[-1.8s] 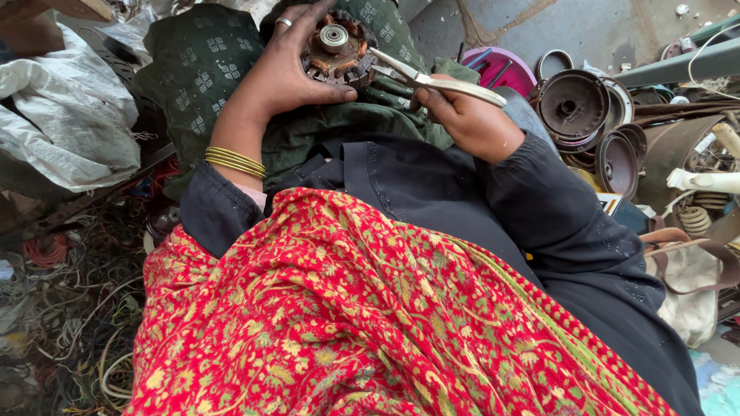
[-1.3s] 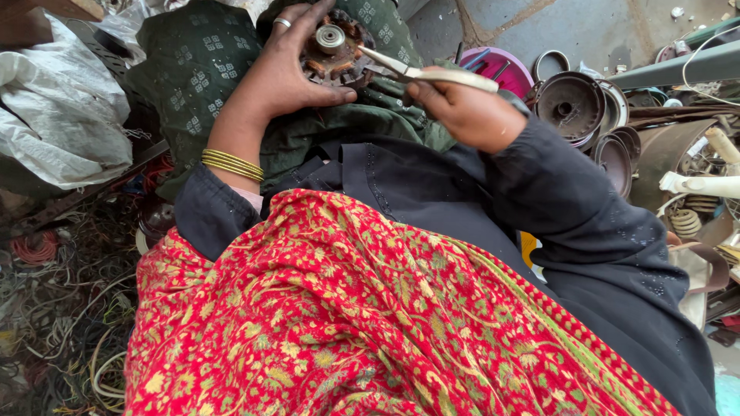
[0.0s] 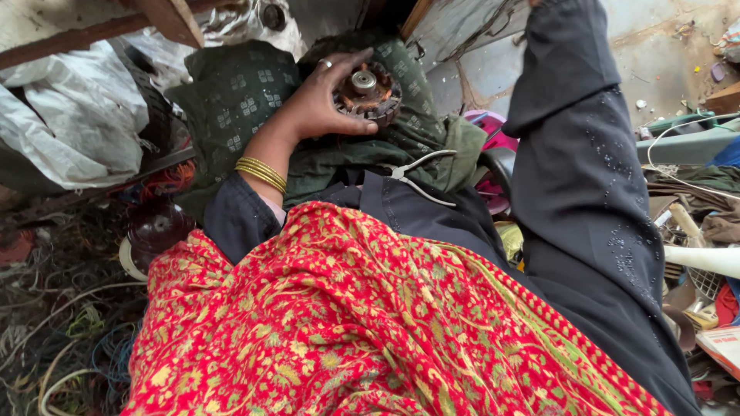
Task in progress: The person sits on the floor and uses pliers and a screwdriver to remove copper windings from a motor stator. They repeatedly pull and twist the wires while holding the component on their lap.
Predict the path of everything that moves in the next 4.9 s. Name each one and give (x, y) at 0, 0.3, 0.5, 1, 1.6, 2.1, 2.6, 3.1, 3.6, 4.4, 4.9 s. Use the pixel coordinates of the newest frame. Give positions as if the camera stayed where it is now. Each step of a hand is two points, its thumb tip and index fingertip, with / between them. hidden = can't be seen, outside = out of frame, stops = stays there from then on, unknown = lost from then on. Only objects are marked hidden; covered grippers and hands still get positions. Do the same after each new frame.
round motor stator with copper windings: (367, 92) (367, 93) (365, 90) (360, 83) (358, 83) (361, 87) (356, 81) (355, 80) (356, 83) (356, 82) (353, 88)
long screwdriver with green handle and yellow sleeve: hidden hidden (617, 86) (502, 152) (497, 153) (515, 123) (478, 150) (488, 146) (506, 134) (475, 147) (432, 187)
left hand: (369, 132)/(368, 50) (371, 132)/(369, 52) (368, 128)/(366, 49) (365, 116)/(357, 50) (363, 117)/(355, 44) (366, 123)/(359, 46) (366, 113)/(351, 60) (361, 110)/(349, 51) (364, 112)/(351, 46) (366, 113)/(351, 64) (364, 111)/(350, 76)
right hand: (523, 14)/outside (589, 20)/outside (587, 111)/(611, 60) (564, 215)/(542, 165) (553, 206)/(531, 161) (595, 162)/(562, 127) (538, 204)/(518, 173) (562, 200)/(533, 163) (587, 184)/(557, 144) (537, 204)/(517, 167) (449, 237)/(450, 205)

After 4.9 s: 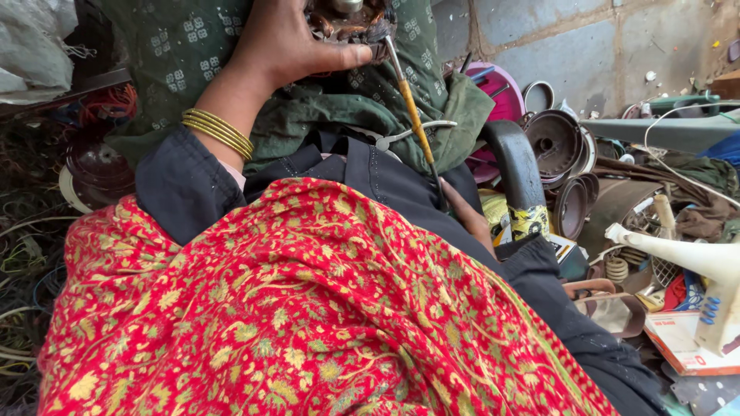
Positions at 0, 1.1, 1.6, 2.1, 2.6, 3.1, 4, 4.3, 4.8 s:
round motor stator with copper windings: (349, 21) hidden hidden (354, 24) (346, 13) (358, 36) (344, 33) stops
long screwdriver with green handle and yellow sleeve: (428, 156) (440, 143) (480, 146) (440, 137) (450, 138) (512, 167) (500, 141) (505, 138) (489, 132)
right hand: (439, 215)/(445, 180) (460, 217)/(462, 176) (527, 222)/(522, 168) (447, 203)/(458, 164) (478, 216)/(484, 169) (556, 249)/(553, 197) (557, 215)/(542, 156) (567, 212)/(549, 153) (547, 201)/(535, 149)

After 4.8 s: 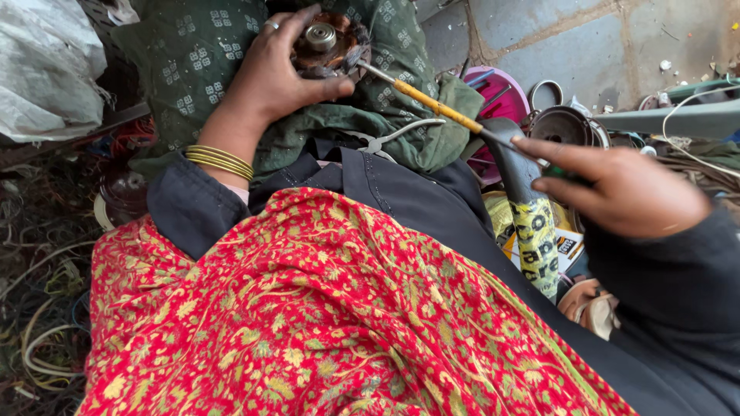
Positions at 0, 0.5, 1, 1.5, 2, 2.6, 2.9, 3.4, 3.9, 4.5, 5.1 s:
round motor stator with copper windings: (330, 47) (328, 38) (332, 52) (344, 65) (340, 59) (342, 58) (335, 55) (331, 56) (335, 52) (337, 56) (348, 44)
silver metal pliers: (382, 144) (382, 144) (382, 144) (382, 144) (382, 144) (382, 144) (382, 144) (382, 144) (382, 144) (389, 141) (422, 119)
long screwdriver with green handle and yellow sleeve: (476, 128) (417, 147) (503, 157) (484, 145) (475, 153) (449, 129) (423, 141) (497, 150) hidden hidden hidden
left hand: (348, 90)/(316, 5) (338, 51)/(316, 13) (337, 90)/(323, 1) (342, 111)/(313, 11) (349, 103)/(326, 13) (358, 100)/(330, 11) (353, 93)/(327, 25) (348, 95)/(317, 7) (348, 87)/(321, 5) (340, 107)/(328, 7) (358, 95)/outside
right hand: (538, 192)/(523, 142) (441, 213)/(445, 175) (555, 238)/(550, 186) (527, 213)/(523, 168) (533, 218)/(521, 174) (506, 197)/(493, 152) (451, 208)/(452, 169) (545, 225)/(536, 170) outside (417, 147)/(404, 130) (433, 134)/(420, 119)

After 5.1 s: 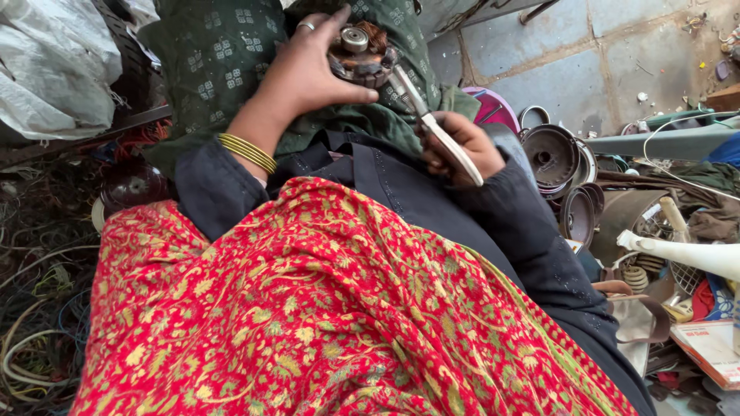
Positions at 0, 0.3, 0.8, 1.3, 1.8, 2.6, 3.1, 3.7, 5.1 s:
silver metal pliers: (429, 121) (423, 120) (426, 117) (423, 115) (421, 119) (418, 114) (418, 121) (415, 105) (394, 113)
left hand: (368, 101)/(341, 4) (386, 99)/(348, 3) (385, 101)/(345, 3) (384, 100)/(346, 3) (383, 100)/(347, 3) (384, 101)/(347, 4) (384, 101)/(346, 4) (384, 102)/(346, 5) (378, 106)/(350, 15)
right hand: (437, 138)/(426, 124) (431, 136)/(418, 124) (435, 136)/(422, 129) (431, 134)/(419, 127) (430, 138)/(417, 127) (425, 134)/(411, 129) (425, 141)/(413, 131) (419, 119)/(402, 119) (405, 134)/(400, 147)

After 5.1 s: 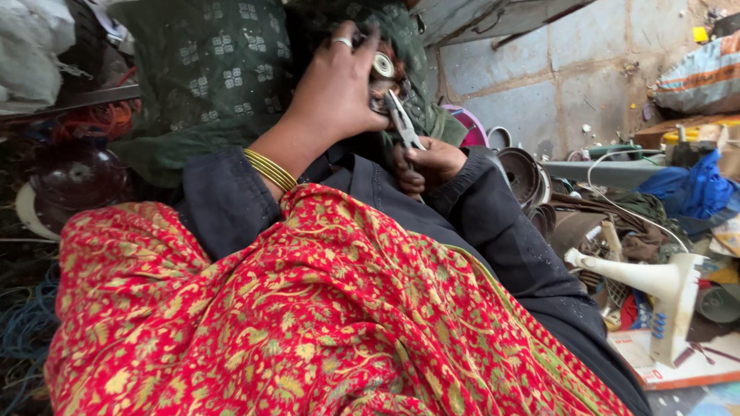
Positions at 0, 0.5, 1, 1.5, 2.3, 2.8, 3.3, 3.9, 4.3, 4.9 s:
round motor stator with copper windings: (386, 73) (385, 68) (386, 70) (397, 72) (395, 78) (385, 64) (391, 68) (412, 50) (414, 48) (409, 60)
silver metal pliers: (406, 129) (420, 118) (418, 109) (420, 116) (414, 133) (437, 118) (443, 98) (457, 95) (456, 96) (451, 107)
dark green patterned cloth: (249, 98) (249, 98) (249, 98) (249, 98) (249, 98) (249, 98) (249, 98) (249, 98) (249, 98) (318, 108)
left hand: (387, 120)/(371, 26) (395, 106)/(358, 23) (394, 99)/(370, 46) (399, 105)/(392, 58) (394, 112)/(391, 51) (388, 114)/outside (383, 121)/(349, 21) (270, 50)/outside (172, 65)/(140, 60) (264, 111)/(277, 78)
right hand: (414, 152)/(405, 164) (427, 156)/(447, 106) (424, 131)/(434, 126) (422, 150)/(429, 127) (416, 181)/(401, 148) (436, 145)/(441, 114) (451, 117)/(462, 104) (452, 114)/(452, 110) (453, 115)/(451, 113) (451, 122)/(450, 122)

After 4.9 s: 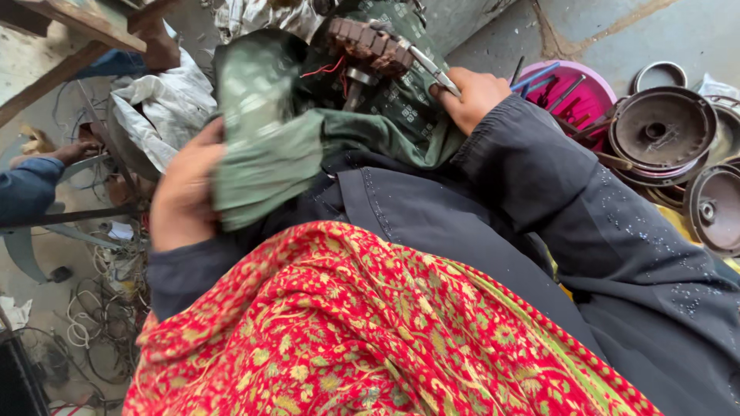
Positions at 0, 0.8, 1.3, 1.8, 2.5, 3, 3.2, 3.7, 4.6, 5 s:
round motor stator with copper windings: (369, 46) (346, 71) (349, 82) (352, 66) (363, 82) (354, 76) (348, 67) (349, 68) (342, 61) (359, 65)
silver metal pliers: (435, 72) (413, 94) (420, 102) (424, 98) (421, 107) (395, 113) (389, 106) (409, 101) (393, 61) (425, 74)
dark green patterned cloth: (295, 127) (286, 89) (278, 89) (276, 86) (273, 95) (273, 94) (269, 90) (273, 96) stops
left hand: (236, 149)/(249, 117) (361, 104)/(336, 79) (372, 122)/(344, 84) (367, 106)/(340, 69) (370, 125)/(353, 87) (365, 117)/(350, 79) (363, 106)/(349, 73) (366, 103)/(353, 73) (368, 98)/(354, 74) (376, 103)/(360, 76)
right hand: (436, 89)/(445, 86) (434, 118)/(433, 101) (434, 115)/(437, 93) (422, 117)/(438, 103) (423, 136)/(434, 150) (398, 141)/(407, 161) (393, 126)/(397, 155) (398, 148)/(430, 100) (429, 72)/(429, 64) (442, 94)/(456, 85)

